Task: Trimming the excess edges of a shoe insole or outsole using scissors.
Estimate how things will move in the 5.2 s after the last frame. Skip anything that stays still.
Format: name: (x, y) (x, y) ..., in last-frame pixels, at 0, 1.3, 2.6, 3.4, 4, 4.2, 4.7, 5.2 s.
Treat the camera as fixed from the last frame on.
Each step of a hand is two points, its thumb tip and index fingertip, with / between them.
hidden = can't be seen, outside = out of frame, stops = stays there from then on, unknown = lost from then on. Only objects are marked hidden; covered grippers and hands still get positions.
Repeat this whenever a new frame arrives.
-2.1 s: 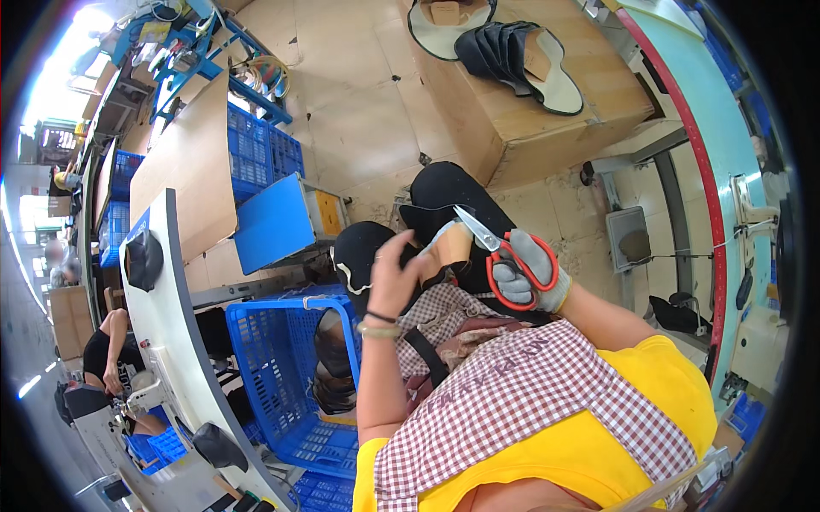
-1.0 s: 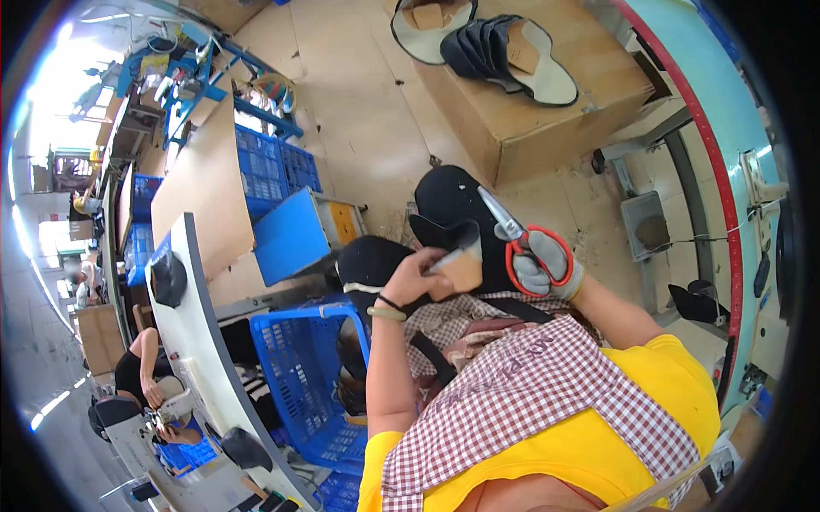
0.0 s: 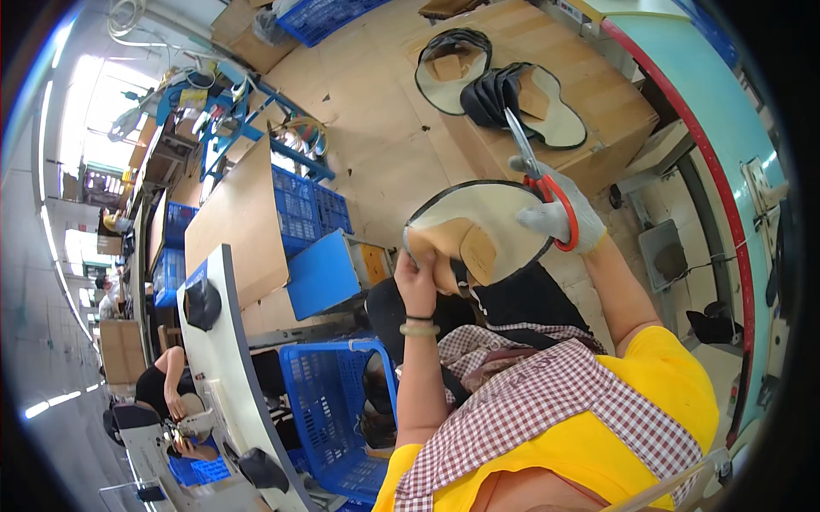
red-handled scissors: (541, 180) (653, 138) (611, 127) (615, 140) (614, 143) (612, 144) (611, 133) (540, 167)
black shoe upper with cream and tan lining: (474, 237) (600, 115) (558, 110) (508, 108) (509, 75) (522, 66) (530, 73) (530, 73)
stack of nested black shoe uppers: (515, 104) (515, 104) (527, 108) (503, 89) (495, 62) (500, 59) stops
left hand: (423, 250)/(419, 236) (431, 265)/(427, 257) (559, 144)/(503, 128) (468, 124)/(462, 90) (496, 78)/(475, 72) (496, 81)/(475, 77) (330, 268)/(335, 267) (400, 395)/(400, 405)
right hand: (525, 214)/(518, 163) (632, 129)/(635, 119) (594, 119)/(593, 118) (624, 128)/(612, 124) (620, 130)/(610, 128) (614, 128)/(605, 128) (606, 115)/(601, 127) (523, 171)/(518, 140)

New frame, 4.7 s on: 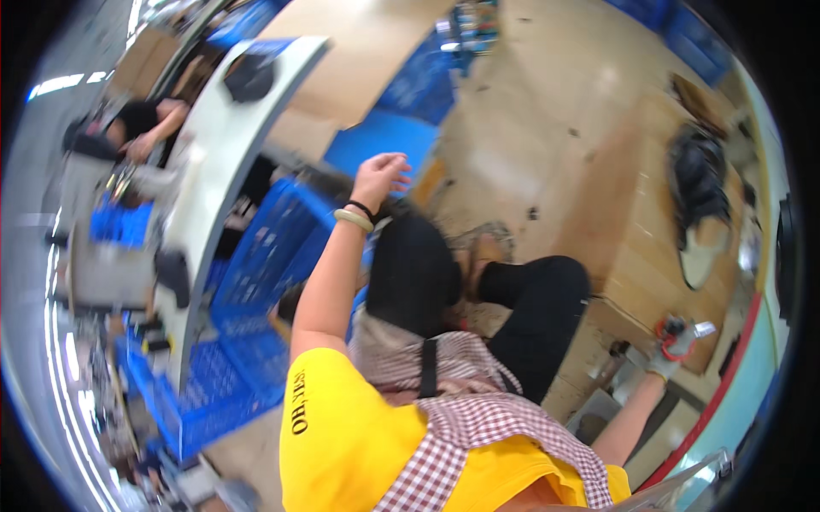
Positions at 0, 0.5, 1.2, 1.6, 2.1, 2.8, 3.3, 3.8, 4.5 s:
red-handled scissors: (682, 335) (634, 299) (529, 267) (502, 248) (559, 248) (568, 258) (553, 290) (552, 288) (579, 260)
black shoe upper with cream and tan lining: hidden (359, 278) (314, 271) (399, 289) (481, 275) (504, 291) (498, 293) (497, 290) (510, 269)
left hand: (401, 157)/(406, 159) (339, 298)/(330, 305) (296, 301)/(281, 289) (348, 295)/(333, 263) (433, 253)/(459, 250) (469, 325)/(454, 316) (538, 260)/(545, 243) (462, 139)/(467, 147) (453, 311)/(450, 303)
right hand: (694, 324)/(683, 323) (623, 284)/(647, 262) (514, 266)/(530, 231) (473, 259)/(489, 206) (554, 241)/(578, 222) (555, 252)/(577, 242) (533, 295)/(560, 273) (535, 291)/(559, 272) (563, 259)/(583, 245)

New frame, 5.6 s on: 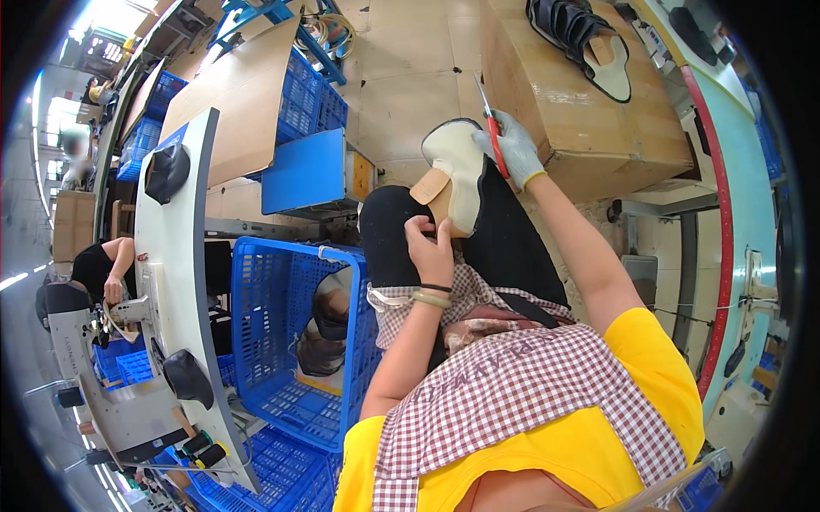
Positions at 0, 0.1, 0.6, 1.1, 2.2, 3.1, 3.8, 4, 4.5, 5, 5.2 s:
red-handled scissors: (493, 129) (512, 142) (507, 221) (510, 230) (505, 228) (478, 244) (476, 240) (477, 242) (478, 252) (500, 256) (503, 261)
black shoe upper with cream and tan lining: (451, 179) (456, 182) (442, 167) (445, 168) (447, 165) (453, 164) (456, 165) (451, 170) (449, 177) (459, 195) (462, 204)
left hand: (440, 221)/(430, 223) (448, 228)/(438, 232) (453, 199)/(453, 210) (452, 213)/(451, 201) (451, 215)/(451, 204) (452, 221)/(450, 216) (446, 206)/(448, 212) (449, 210)/(451, 212) (457, 233)/(453, 235) (468, 278)/(459, 279) (464, 292)/(457, 291)
right hand: (477, 136)/(489, 117) (496, 150)/(509, 131) (498, 239)/(500, 200) (509, 245)/(501, 218) (509, 217)/(489, 223) (484, 236)/(464, 233) (482, 235)/(465, 230) (484, 236)/(468, 235) (487, 244)/(472, 236) (503, 250)/(490, 241) (506, 254)/(492, 245)

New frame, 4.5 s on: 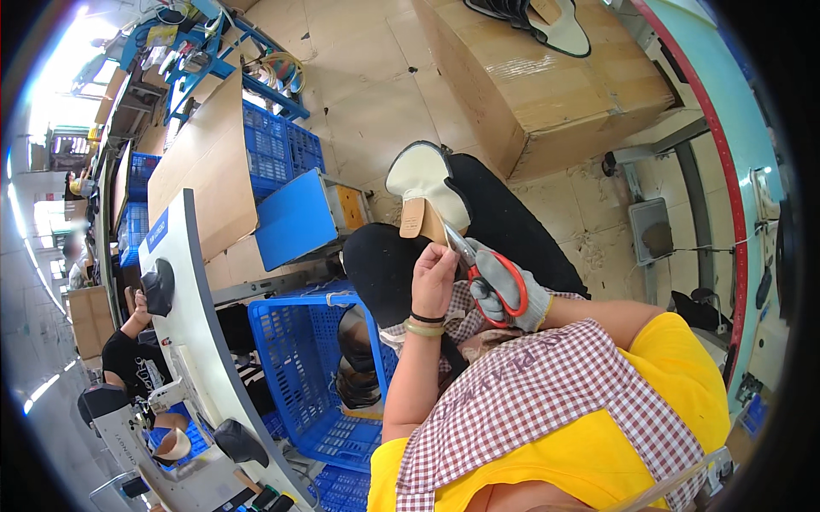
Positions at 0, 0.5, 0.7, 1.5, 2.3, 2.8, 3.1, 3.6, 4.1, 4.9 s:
red-handled scissors: (477, 265) (500, 263) (504, 266) (505, 253) (499, 240) (502, 233) (494, 233) (498, 227) (509, 214) (508, 249)
black shoe upper with cream and tan lining: (427, 196) (442, 210) (448, 217) (445, 223) (452, 214) (465, 207) (467, 205) (462, 205) (476, 215) (479, 216)
left hand: (451, 251)/(448, 254) (475, 291)/(466, 294) (475, 305)/(468, 306) (477, 317)/(471, 314) (456, 246)/(447, 232) (478, 242)/(463, 226) (479, 241)/(465, 225) (469, 233)/(439, 208) (463, 221)/(462, 210) (457, 209)/(461, 211)
right hand: (482, 257)/(467, 248) (501, 257)/(486, 248) (504, 261)/(489, 251) (520, 231)/(490, 250) (497, 245)/(484, 224) (503, 227)/(498, 234) (496, 225)/(493, 236) (500, 212)/(497, 233) (515, 199)/(511, 225) (507, 244)/(499, 248)

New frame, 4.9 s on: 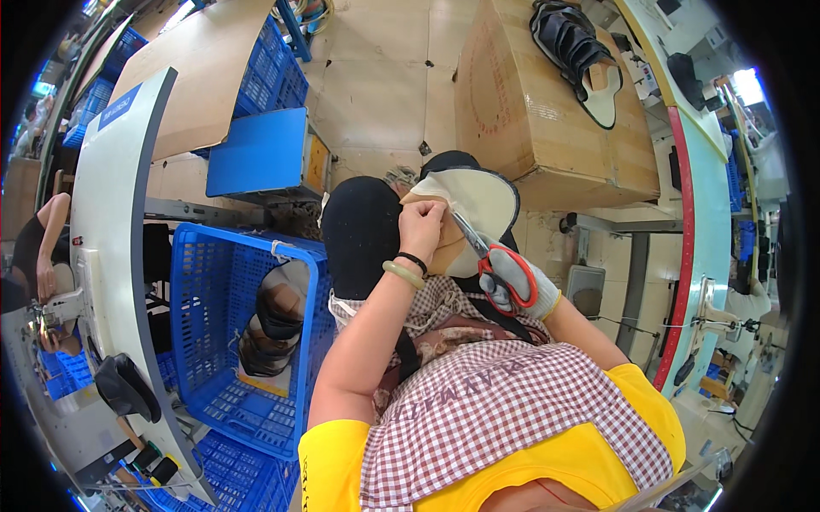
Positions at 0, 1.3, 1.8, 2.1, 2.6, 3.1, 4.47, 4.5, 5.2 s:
red-handled scissors: (489, 257) (486, 251) (482, 249) (496, 245) (496, 235) (490, 236) (507, 250) (507, 251) (498, 238)
left hand: (444, 203)/(446, 207) (444, 204)/(450, 202) (444, 196)/(442, 200) (448, 195)/(445, 198) (444, 194)/(446, 199) (443, 193)/(447, 199) (448, 230)/(448, 234) (449, 238)/(450, 241) (445, 238)/(444, 241)
right hand: (495, 252)/(477, 254) (488, 240)/(477, 244) (474, 250)/(474, 214) (493, 244)/(482, 235) (494, 227)/(483, 230) (483, 236)/(475, 224) (508, 240)/(494, 244) (510, 248)/(493, 247) (504, 235)/(503, 252)

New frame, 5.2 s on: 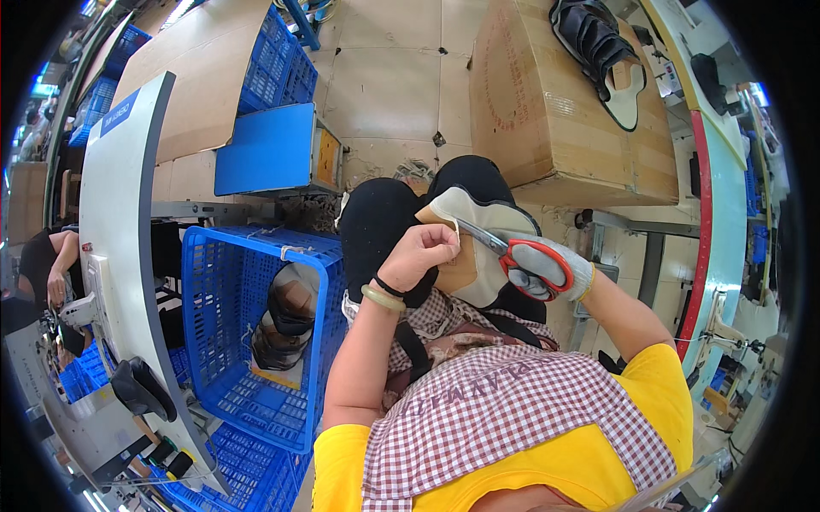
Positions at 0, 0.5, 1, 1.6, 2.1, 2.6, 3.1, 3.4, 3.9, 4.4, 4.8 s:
red-handled scissors: (511, 252) (493, 247) (485, 247) (473, 249) (446, 257) (492, 279) (521, 268) (512, 260) (560, 252) (585, 209) (655, 157)
black shoe upper with cream and tan lining: (474, 241) (472, 237) (467, 237) (452, 240) (411, 209) (455, 224) (468, 228) (462, 237) (534, 281) (520, 171) (636, 122)
left hand: (456, 249)/(456, 251) (460, 262)/(458, 262) (420, 218)/(420, 214) (415, 217)/(416, 228) (387, 234)/(392, 236) (469, 275)/(468, 277) (357, 238)/(345, 228) (456, 274)/(453, 242) (491, 286)/(521, 291) (460, 137)/(462, 106) (385, 161)/(381, 126)
right hand: (517, 250)/(515, 266) (501, 239)/(491, 258) (481, 248)/(468, 235) (470, 251)/(456, 236) (462, 257)/(429, 247) (512, 266)/(486, 276) (535, 261)/(517, 277) (507, 277)/(498, 255) (524, 242)/(520, 190) (574, 190)/(590, 167) (648, 143)/(653, 147)

